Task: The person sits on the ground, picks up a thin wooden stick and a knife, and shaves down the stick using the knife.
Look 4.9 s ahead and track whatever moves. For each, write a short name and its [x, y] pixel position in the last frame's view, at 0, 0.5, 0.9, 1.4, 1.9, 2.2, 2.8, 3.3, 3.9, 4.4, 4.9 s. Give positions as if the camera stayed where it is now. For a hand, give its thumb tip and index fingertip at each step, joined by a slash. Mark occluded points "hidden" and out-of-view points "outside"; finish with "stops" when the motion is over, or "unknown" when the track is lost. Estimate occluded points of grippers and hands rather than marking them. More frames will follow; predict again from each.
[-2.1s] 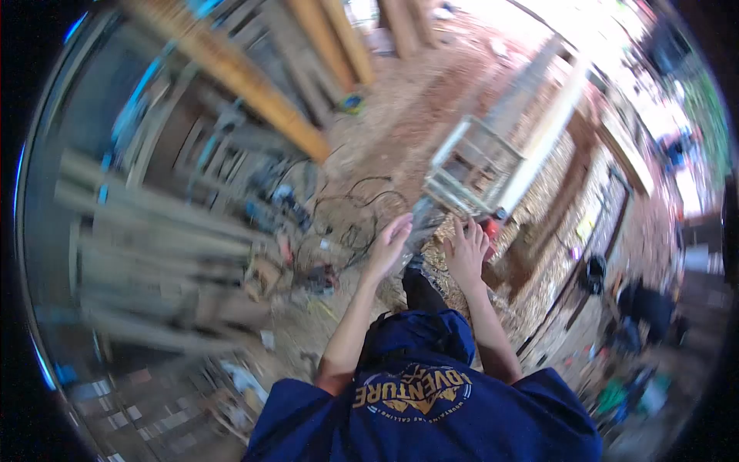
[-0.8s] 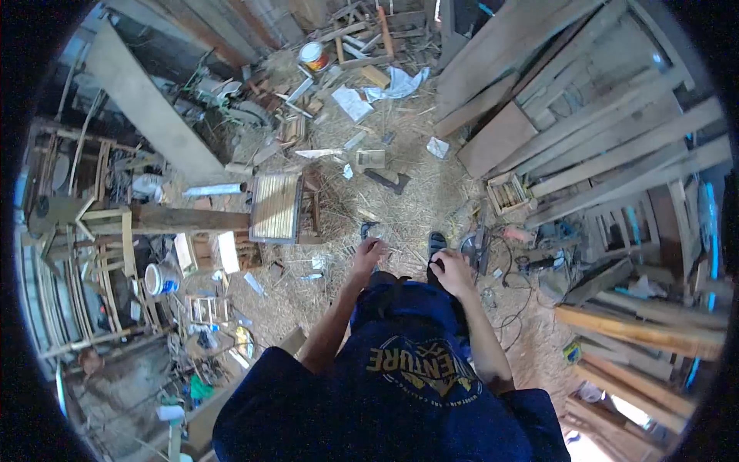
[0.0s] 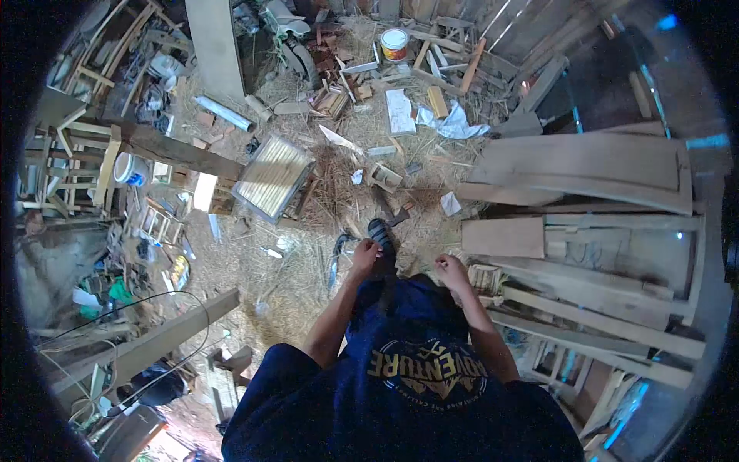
thin wooden stick: hidden hidden hidden hidden [319, 274] [319, 274] [319, 274] [319, 274] [321, 276] [308, 262] [294, 260]
left hand: [377, 243]/[378, 245] [383, 208]/[384, 210] [399, 199]/[399, 203] [401, 204]/[401, 205] [365, 233]/[366, 232] [338, 245]/[339, 244] [322, 270]/[323, 269] [318, 275]/[317, 276] [318, 273]/[315, 272] [305, 268]/[305, 266] [299, 263]/[301, 260]
right hand: [436, 264]/[439, 260] [449, 221]/[452, 220] [456, 205]/[457, 201] [436, 201]/[434, 197] [407, 211]/[406, 208] [357, 235]/[355, 231] [323, 251]/[320, 250] [322, 259]/[317, 260] [324, 254]/[323, 255] [308, 260]/[308, 262] [309, 260]/[308, 264]

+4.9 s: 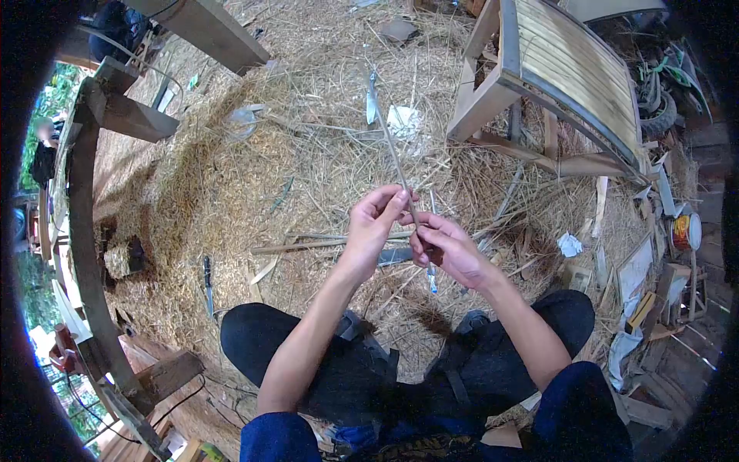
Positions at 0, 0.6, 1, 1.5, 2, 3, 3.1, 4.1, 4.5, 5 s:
thin wooden stick: [398, 167] [394, 166] [323, 143] [320, 140] [323, 136] [146, 241] [45, 298] hidden hidden hidden
knife with wide steel blade and dark handle: [371, 100] [371, 100] [371, 100] [371, 100] [365, 106] [62, 327] hidden hidden hidden hidden
left hand: [402, 194]/[409, 193] [399, 191]/[402, 191] [331, 173]/[335, 174] [324, 168]/[330, 170] [328, 167]/[332, 168] [112, 373]/[131, 370] unknown
right hand: [422, 227]/[403, 222] [415, 222]/[399, 219] [399, 206]/[396, 200] [360, 122]/[364, 107] [367, 129]/[368, 121] unknown

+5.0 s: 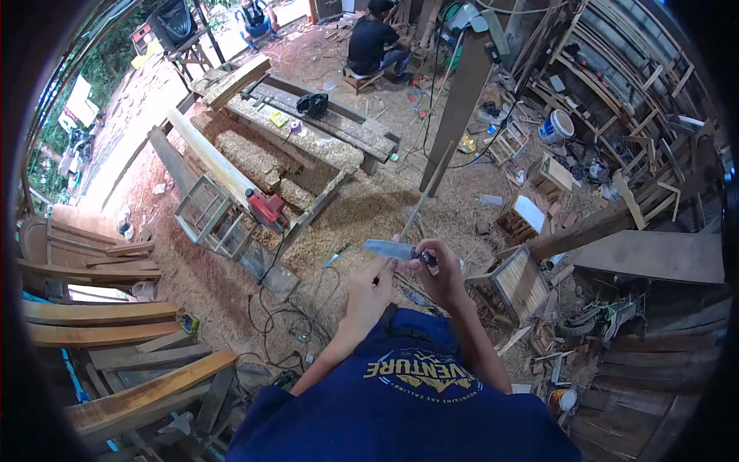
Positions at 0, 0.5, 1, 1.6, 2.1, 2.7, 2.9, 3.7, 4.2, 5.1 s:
thin wooden stick: [420, 206] [381, 230] [372, 214] [373, 253] [303, 318] [230, 391] [217, 388] [126, 290] [108, 231] [115, 169]
knife with wide steel blade and dark handle: [396, 251] [366, 293] [394, 213] [380, 226] [320, 340] [238, 410] [201, 374] [126, 260] [120, 228] [114, 194]
left hand: [392, 263]/[394, 242] [367, 287]/[370, 271] [385, 254]/[381, 242] [394, 271]/[380, 267] [327, 334]/[325, 328] [252, 407]/[251, 401] [239, 404]/[240, 398] [128, 303]/[131, 302] [92, 243]/[90, 241] [107, 192]/[109, 194]
right hand: [410, 263]/[419, 252] [378, 291]/[387, 275] [406, 213]/[414, 200] [392, 225]/[396, 207] [326, 327]/[322, 314] [237, 400]/[231, 389] [207, 369]/[205, 358] [124, 259]/[124, 249] [115, 231]/[119, 232] [105, 198]/[110, 201]

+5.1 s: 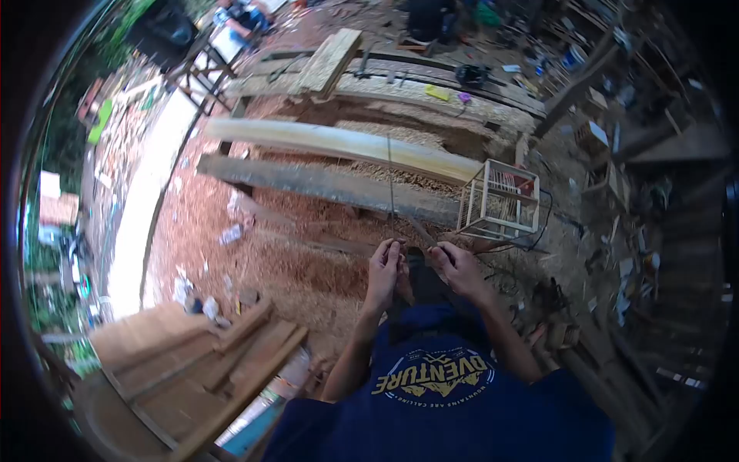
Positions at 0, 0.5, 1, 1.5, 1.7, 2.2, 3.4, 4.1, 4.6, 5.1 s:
thin wooden stick: [391, 191] [430, 127] [466, 105] [409, 106] [422, 87] [432, 80] [434, 72] [440, 81] [380, 156] hidden
knife with wide steel blade and dark handle: [425, 237] [406, 164] [476, 114] [530, 103] [478, 95] [409, 109] [453, 95] [414, 105] [438, 85] [302, 187]
left hand: [397, 244]/[404, 244] [403, 175]/[403, 167] [440, 123]/[440, 130] [383, 127]/[386, 136] [403, 111]/[408, 119] [414, 107]/[419, 111] [415, 94]/[417, 103] [419, 108]/[421, 112] [371, 164]/[377, 172] [299, 210]/[306, 210]
right hand: [432, 253]/[431, 253] [423, 167]/[426, 161] [482, 122]/[488, 123] [532, 109]/[534, 118] [484, 102]/[487, 107] [422, 111]/[427, 111] [461, 101]/[464, 107] [426, 109]/[428, 108] [436, 92]/[441, 94] [320, 181]/[318, 176]

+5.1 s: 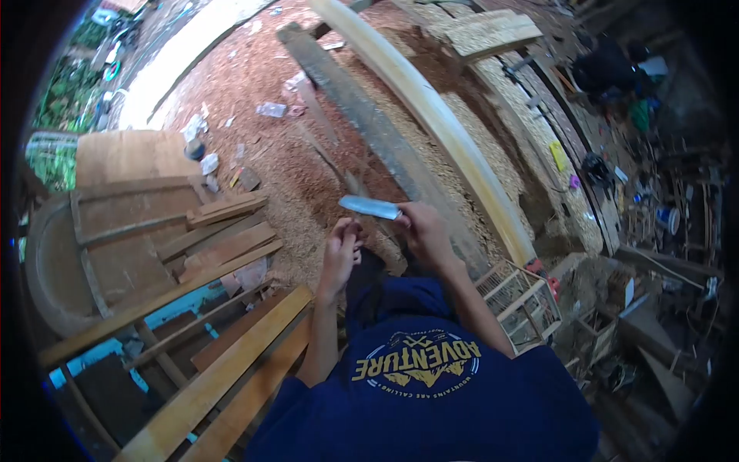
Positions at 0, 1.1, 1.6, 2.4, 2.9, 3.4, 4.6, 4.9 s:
thin wooden stick: hidden [262, 324] [272, 355] outside hidden hidden [441, 454] [437, 455]
knife with wide steel blade and dark handle: [375, 209] [217, 233] [313, 379] [327, 459] [394, 455] outside [417, 460] outside
left hand: [353, 229]/[360, 232] [289, 348]/[298, 343] [319, 368]/[325, 359] outside/[398, 456] [395, 455]/[400, 447] [428, 447]/[427, 441] [450, 448]/[450, 442] [451, 447]/[452, 441]
right hand: [401, 221]/[402, 211] [232, 231]/[234, 226] [312, 364]/[308, 361] [331, 453]/[329, 450] [388, 452]/[384, 450] [329, 460]/[326, 453] [414, 456]/[410, 458] outside

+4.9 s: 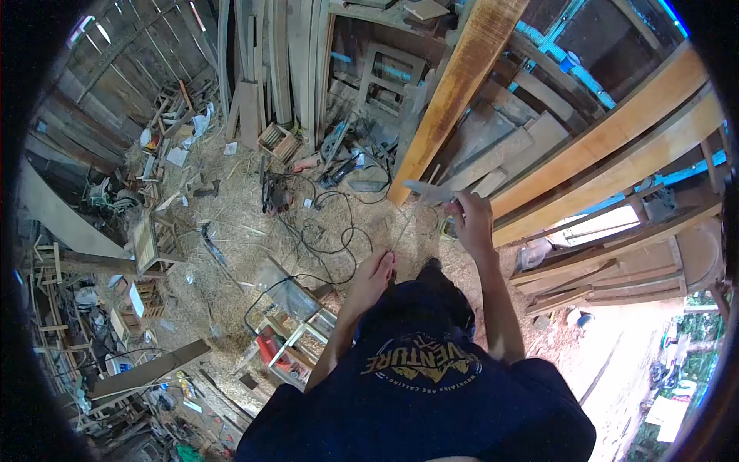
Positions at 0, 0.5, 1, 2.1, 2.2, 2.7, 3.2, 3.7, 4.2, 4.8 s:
thin wooden stick: [403, 229] [426, 237] [455, 239] [540, 315] [537, 310] [486, 307] [430, 300] [364, 226] [359, 159] [273, 112]
knife with wide steel blade and dark handle: [433, 192] [420, 230] [449, 258] [524, 332] [522, 327] [503, 300] [435, 269] [393, 195] [344, 221] [287, 165]
left hand: [391, 255]/[393, 267] [408, 262]/[413, 270] [441, 266]/[444, 249] [525, 335]/[523, 341] [522, 334]/[521, 328] [466, 338]/[460, 322] [428, 311]/[428, 297] [359, 249]/[364, 235] [354, 223]/[352, 210] [296, 160]/[288, 152]
right hand: [444, 207]/[449, 200] [446, 232]/[454, 227] [467, 274]/[470, 266] [534, 337]/[539, 325] [537, 326]/[543, 316] [512, 309]/[510, 305] [452, 277]/[454, 268] [409, 210]/[413, 204] [365, 224]/[367, 215] [307, 155]/[300, 145]

